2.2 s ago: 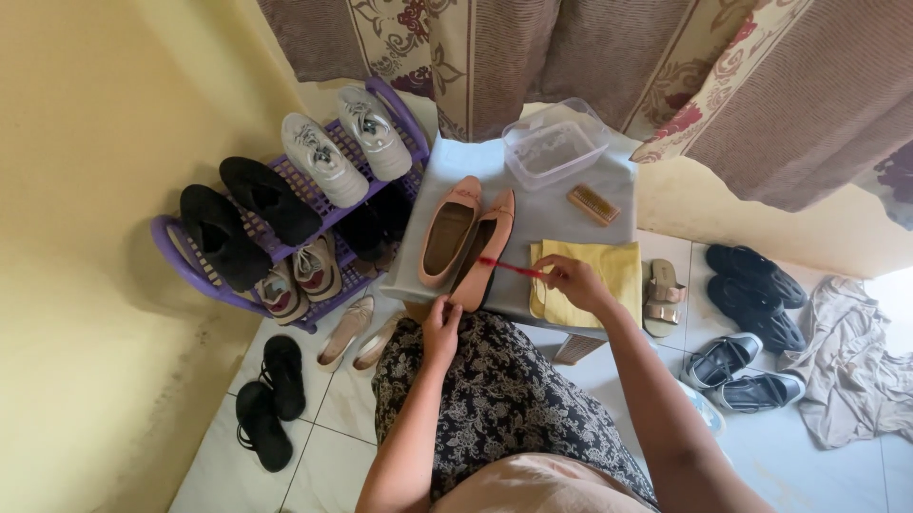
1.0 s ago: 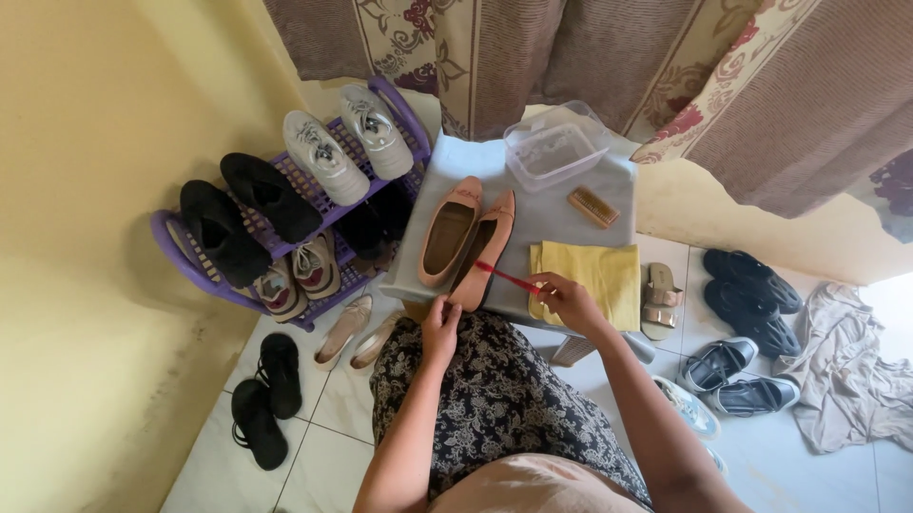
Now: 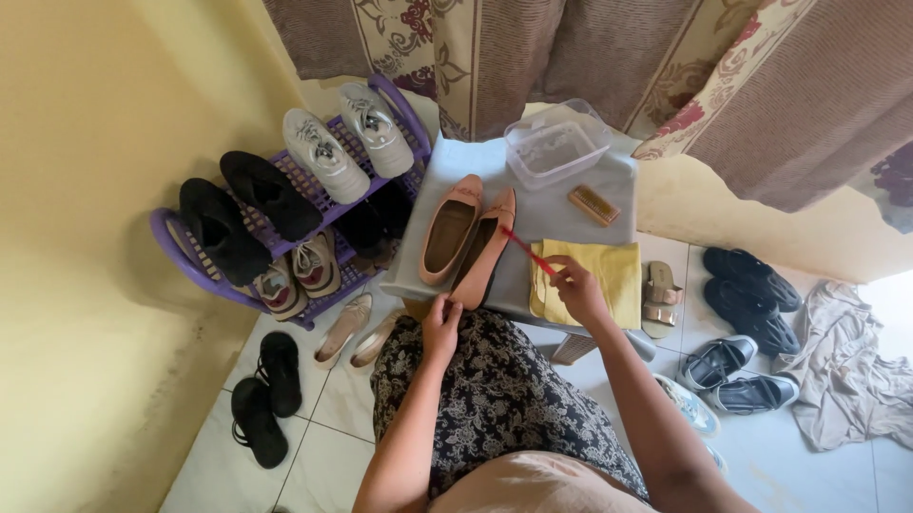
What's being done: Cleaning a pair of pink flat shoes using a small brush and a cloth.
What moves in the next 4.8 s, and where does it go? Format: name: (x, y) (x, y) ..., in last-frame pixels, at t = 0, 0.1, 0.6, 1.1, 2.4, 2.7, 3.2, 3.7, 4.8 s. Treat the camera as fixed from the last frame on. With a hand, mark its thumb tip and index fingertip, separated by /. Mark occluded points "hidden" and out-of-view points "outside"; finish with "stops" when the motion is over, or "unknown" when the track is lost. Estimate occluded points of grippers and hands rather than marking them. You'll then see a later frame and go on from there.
red toothbrush: (532, 254) (524, 263) (541, 252) (538, 245) (523, 255) (532, 238) (536, 236) (533, 247) (514, 276)
right hand: (557, 280)/(545, 260) (556, 285)/(542, 266) (563, 278)/(554, 262) (563, 271)/(562, 255) (565, 257)/(548, 258) (574, 245)/(557, 246) (582, 237)/(563, 242) (582, 246)/(563, 251) (544, 289)/(534, 279)

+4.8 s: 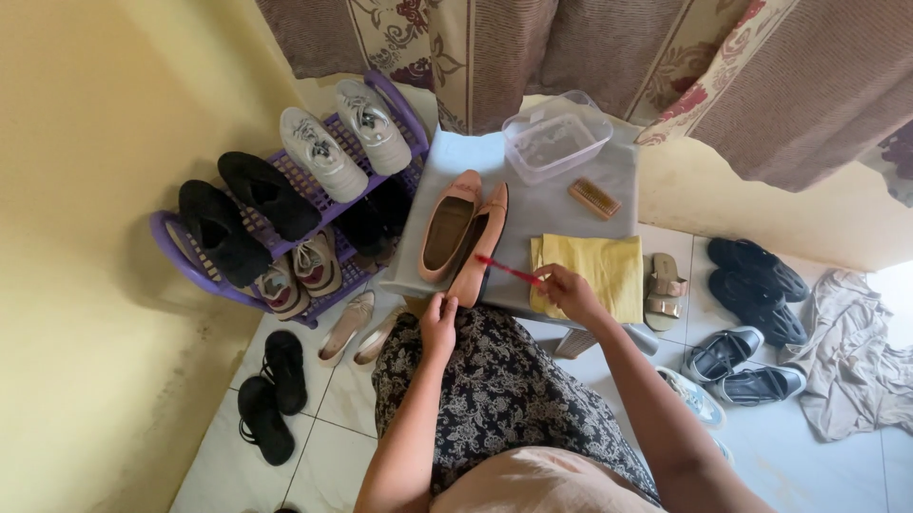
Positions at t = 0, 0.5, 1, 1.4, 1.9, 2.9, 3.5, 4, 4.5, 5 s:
red toothbrush: (515, 272) (515, 275) (514, 275) (527, 257) (516, 277) (523, 263) (506, 278) (510, 273) (501, 278) (495, 292)
right hand: (545, 284)/(535, 275) (543, 286)/(535, 279) (540, 285)/(533, 275) (547, 275)/(545, 269) (538, 287)/(534, 278) (545, 277)/(542, 271) (532, 284)/(528, 268) (537, 287)/(529, 281) (531, 286)/(520, 278) (522, 301)/(517, 296)

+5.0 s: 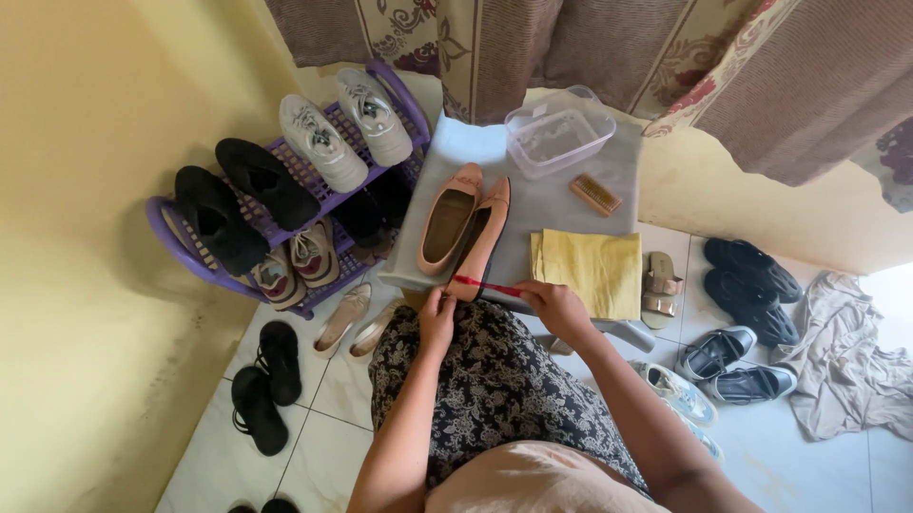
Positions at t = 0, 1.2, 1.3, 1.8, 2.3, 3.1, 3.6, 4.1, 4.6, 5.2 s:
red toothbrush: (495, 286) (498, 287) (501, 279) (491, 291) (510, 272) (528, 243) (520, 248) (513, 254) (517, 256) (517, 264)
right hand: (522, 296)/(517, 290) (522, 297)/(517, 289) (526, 291)/(523, 284) (520, 304)/(516, 296) (536, 292)/(536, 277) (552, 264)/(549, 265) (558, 260)/(547, 250) (549, 262)/(536, 258) (553, 263)/(541, 260) (562, 262)/(547, 261)

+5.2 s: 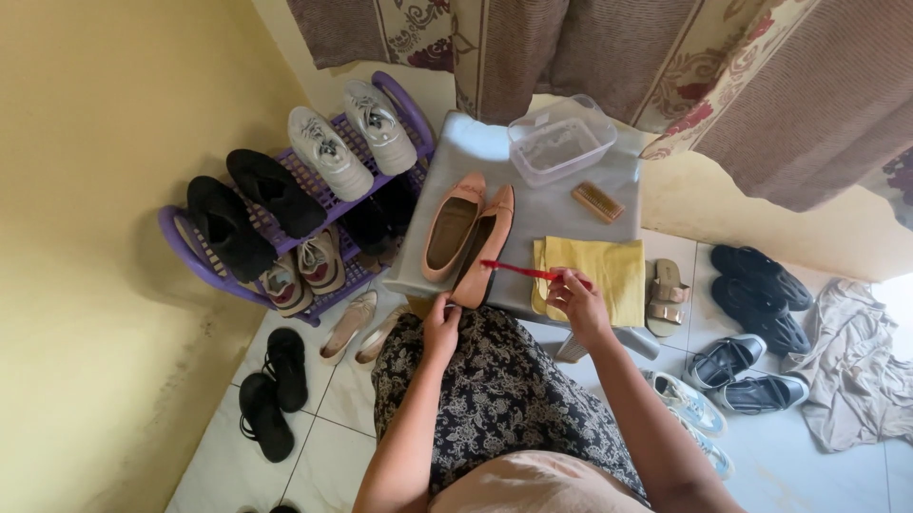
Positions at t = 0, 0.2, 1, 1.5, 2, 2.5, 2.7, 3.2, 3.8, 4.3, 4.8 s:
red toothbrush: (522, 271) (522, 270) (511, 289) (513, 293) (521, 280) (524, 291) (524, 292) (511, 292) (510, 284) (518, 277) (497, 296)
right hand: (567, 270)/(553, 268) (568, 272)/(553, 269) (553, 289)/(539, 287) (553, 290)/(541, 289) (563, 285)/(551, 281) (568, 288)/(554, 285) (568, 289)/(555, 287) (552, 291)/(541, 289) (545, 288)/(535, 284) (549, 286)/(550, 279) (531, 311)/(519, 298)

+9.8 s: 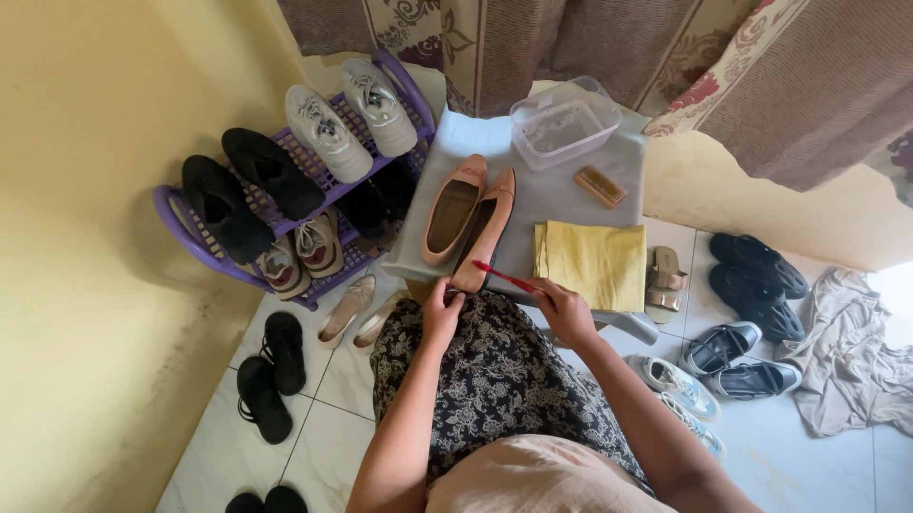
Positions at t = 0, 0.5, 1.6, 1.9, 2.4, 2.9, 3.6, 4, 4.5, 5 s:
red toothbrush: (509, 278) (505, 289) (512, 280) (506, 277) (529, 243) (518, 247) (528, 232) (522, 218) (506, 271) (532, 240)
right hand: (535, 295)/(526, 281) (531, 304)/(524, 291) (535, 297)/(530, 288) (534, 292)/(523, 280) (551, 265)/(543, 249) (544, 259)/(536, 248) (550, 251)/(542, 237) (548, 232)/(540, 221) (537, 283)/(527, 273) (550, 263)/(543, 247)

